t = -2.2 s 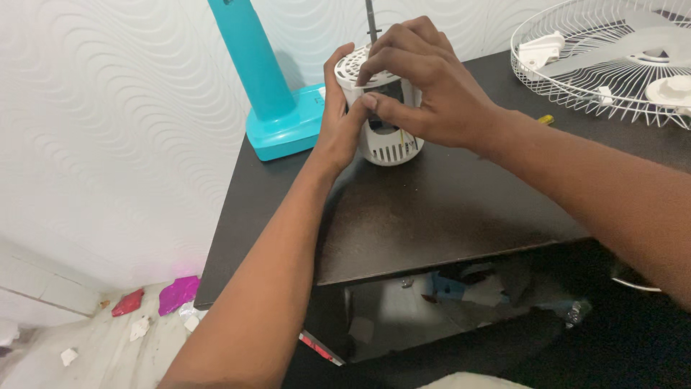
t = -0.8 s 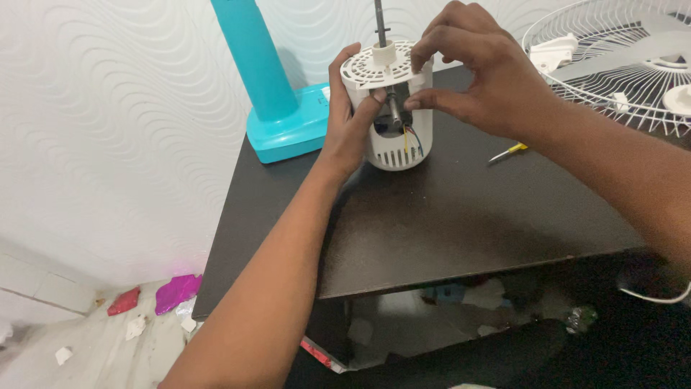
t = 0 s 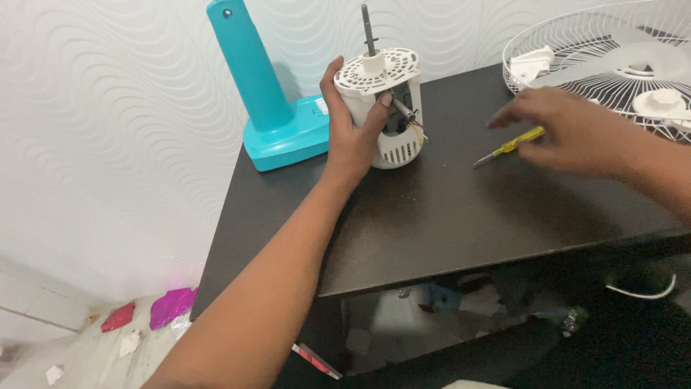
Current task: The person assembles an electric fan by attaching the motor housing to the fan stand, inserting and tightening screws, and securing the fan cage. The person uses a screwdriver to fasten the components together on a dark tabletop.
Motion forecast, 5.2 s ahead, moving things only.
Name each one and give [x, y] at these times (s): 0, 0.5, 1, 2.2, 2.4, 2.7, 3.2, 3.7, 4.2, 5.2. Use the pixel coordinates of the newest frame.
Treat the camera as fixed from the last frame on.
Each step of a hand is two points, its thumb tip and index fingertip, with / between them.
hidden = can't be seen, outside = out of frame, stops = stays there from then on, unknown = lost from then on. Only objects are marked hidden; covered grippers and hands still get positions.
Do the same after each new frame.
white fan motor housing: [383, 108] [396, 107] [398, 109] [424, 110] [421, 110] [421, 109] [420, 111] [414, 111] stops
left hand: [388, 100]/[341, 59] [411, 101]/[345, 64] [423, 136]/[361, 75] [395, 90]/[368, 46] [394, 90]/[388, 84] [417, 162]/[395, 85] [415, 159]/[392, 85] [414, 157]/[384, 85] [414, 157]/[356, 66] [417, 151]/[370, 83]
right hand: [522, 149]/[504, 123] [452, 119]/[457, 126] [440, 106]/[449, 137] [472, 148]/[467, 150] [470, 150]/[466, 151] [472, 149]/[471, 144] [513, 152]/[511, 142] [490, 151]/[487, 121] [476, 155]/[473, 120] [507, 181]/[528, 166]

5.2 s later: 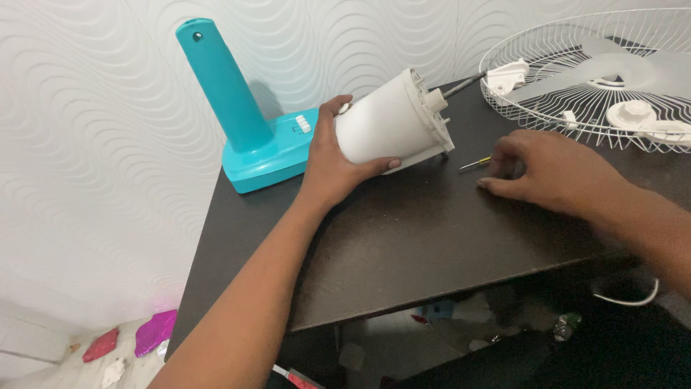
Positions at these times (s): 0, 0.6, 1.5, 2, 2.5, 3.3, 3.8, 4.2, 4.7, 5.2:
white fan motor housing: [392, 122] [392, 125] [403, 149] [407, 145] [406, 146] [399, 141] [407, 143] [406, 135] [402, 141] [395, 146]
white plastic neck bracket: [506, 76] [506, 76] [506, 76] [506, 76] [506, 76] [509, 33] [492, 104] [486, 103] [494, 98] [495, 105]
left hand: [397, 165]/[347, 100] [396, 168]/[347, 101] [389, 198]/[376, 112] [390, 191]/[377, 110] [382, 192]/[379, 110] [369, 181]/[366, 105] [395, 197]/[370, 101] [392, 179]/[383, 99] [391, 178]/[376, 111] [380, 196]/[365, 113]
right hand: [487, 189]/[506, 174] [479, 91]/[473, 74] [507, 149]/[495, 137] [490, 168]/[483, 150] [551, 62]/[549, 54] [521, 40]/[526, 20] [480, 106]/[471, 100] [492, 89]/[468, 105] [505, 80]/[485, 98] [506, 87]/[491, 100]

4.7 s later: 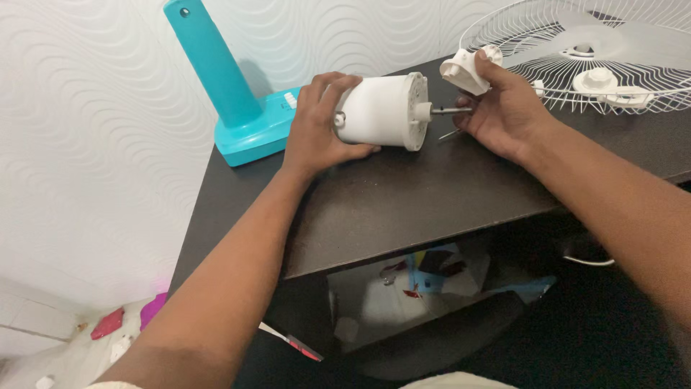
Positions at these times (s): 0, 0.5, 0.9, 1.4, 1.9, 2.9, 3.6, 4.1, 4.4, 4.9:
white fan motor housing: [381, 111] [375, 117] [377, 109] [355, 84] [342, 70] [347, 74] [366, 83] [359, 81] [371, 85] [371, 89]
white plastic neck bracket: [470, 69] [472, 78] [478, 70] [459, 70] [444, 76] [437, 84] [432, 93] [407, 110] [413, 120] [417, 118]
left hand: [373, 148]/[356, 81] [361, 165]/[346, 84] [367, 156]/[339, 94] [318, 96]/[327, 89] [289, 83]/[335, 86] [298, 82]/[341, 89] [317, 82]/[349, 95] [310, 81]/[350, 96] [322, 82]/[355, 101] [337, 93]/[333, 82]
right hand: [478, 50]/[461, 70] [480, 57]/[468, 72] [489, 52]/[477, 60] [472, 63]/[466, 70] [455, 82]/[450, 67] [456, 87]/[458, 60] [437, 107]/[447, 77] [426, 104]/[427, 80] [424, 118]/[426, 102] [427, 113]/[427, 98]

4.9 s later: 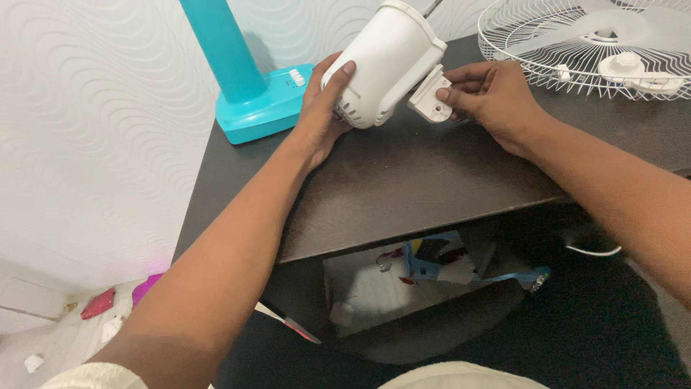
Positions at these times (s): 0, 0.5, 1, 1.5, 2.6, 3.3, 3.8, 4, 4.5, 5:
white fan motor housing: [383, 65] [386, 80] [381, 78] [381, 74] [378, 92] [373, 93] [372, 93] [367, 80] [371, 80] [379, 79]
white plastic neck bracket: [432, 96] [434, 101] [431, 92] [427, 84] [429, 79] [423, 79] [422, 78] [418, 82] [421, 90] [425, 95]
left hand: [348, 67]/[343, 57] [374, 81]/[358, 62] [365, 74]/[348, 64] [385, 96]/[366, 48] [416, 110]/[430, 68] [413, 108]/[426, 73] [409, 108]/[424, 69] [392, 3]/outside [360, 74]/[347, 58] [378, 96]/[358, 55]
right hand: [441, 93]/[441, 78] [441, 94]/[442, 87] [433, 118]/[433, 79] [436, 105]/[453, 86] [445, 99]/[442, 74] [438, 104]/[436, 80] [438, 104]/[437, 78] [436, 103]/[437, 79] [434, 108]/[438, 88] [438, 114]/[441, 96]

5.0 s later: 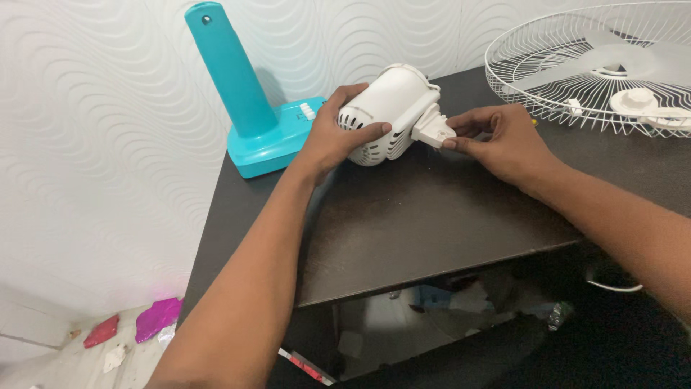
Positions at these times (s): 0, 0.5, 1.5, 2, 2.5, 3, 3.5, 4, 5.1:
white fan motor housing: [389, 113] [385, 113] [383, 115] [383, 115] [383, 115] [374, 115] [372, 104] [373, 101] [363, 99]
white plastic neck bracket: [434, 128] [433, 119] [432, 121] [435, 122] [431, 117] [415, 112] [402, 135] [406, 135] [376, 133]
turquoise fan stand: [255, 121] [255, 121] [239, 128] [267, 142] [277, 133] [226, 120] [250, 128] [250, 142] [230, 151]
left hand: [389, 131]/[367, 89] [363, 100]/[356, 89] [253, 98]/[210, 84] [294, 103]/[261, 42] [297, 110]/[288, 53] [257, 135]/[289, 86] [290, 160]/[315, 119] [295, 170]/[321, 129] [289, 185]/[296, 142]
right hand: [447, 146]/[449, 128] [448, 137]/[449, 116] [441, 141]/[449, 116] [443, 143]/[453, 120] [454, 137]/[447, 115] [432, 128]/[431, 115] [412, 162]/[409, 140] [420, 158]/[399, 92] [383, 152]/[378, 88]

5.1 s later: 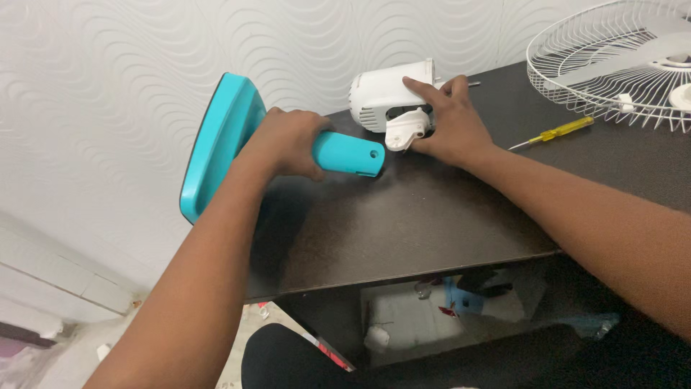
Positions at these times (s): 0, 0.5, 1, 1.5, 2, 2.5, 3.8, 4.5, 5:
white fan motor housing: [393, 95] [395, 96] [392, 96] [390, 97] [391, 97] [390, 99] [403, 89] [410, 77] [414, 76]
white plastic neck bracket: [406, 130] [409, 140] [405, 143] [401, 135] [399, 135] [398, 140] [391, 130] [391, 109] [395, 98]
turquoise fan stand: [259, 146] [253, 152] [251, 150] [250, 148] [262, 152] [260, 155] [260, 153] [262, 143] [274, 134]
left hand: [315, 180]/[324, 138] [311, 183]/[322, 140] [309, 181]/[322, 140] [310, 180]/[321, 138] [328, 179]/[339, 144] [330, 183]/[340, 145] [370, 178]/[354, 145] [381, 130]/[346, 128] [395, 115]/[356, 110]
right hand: [413, 149]/[409, 83] [431, 155]/[409, 80] [401, 175]/[404, 89] [399, 159]/[408, 99] [406, 136]/[420, 78] [408, 137]/[448, 92] [405, 126]/[427, 64] [403, 104]/[442, 50] [404, 94]/[450, 53]

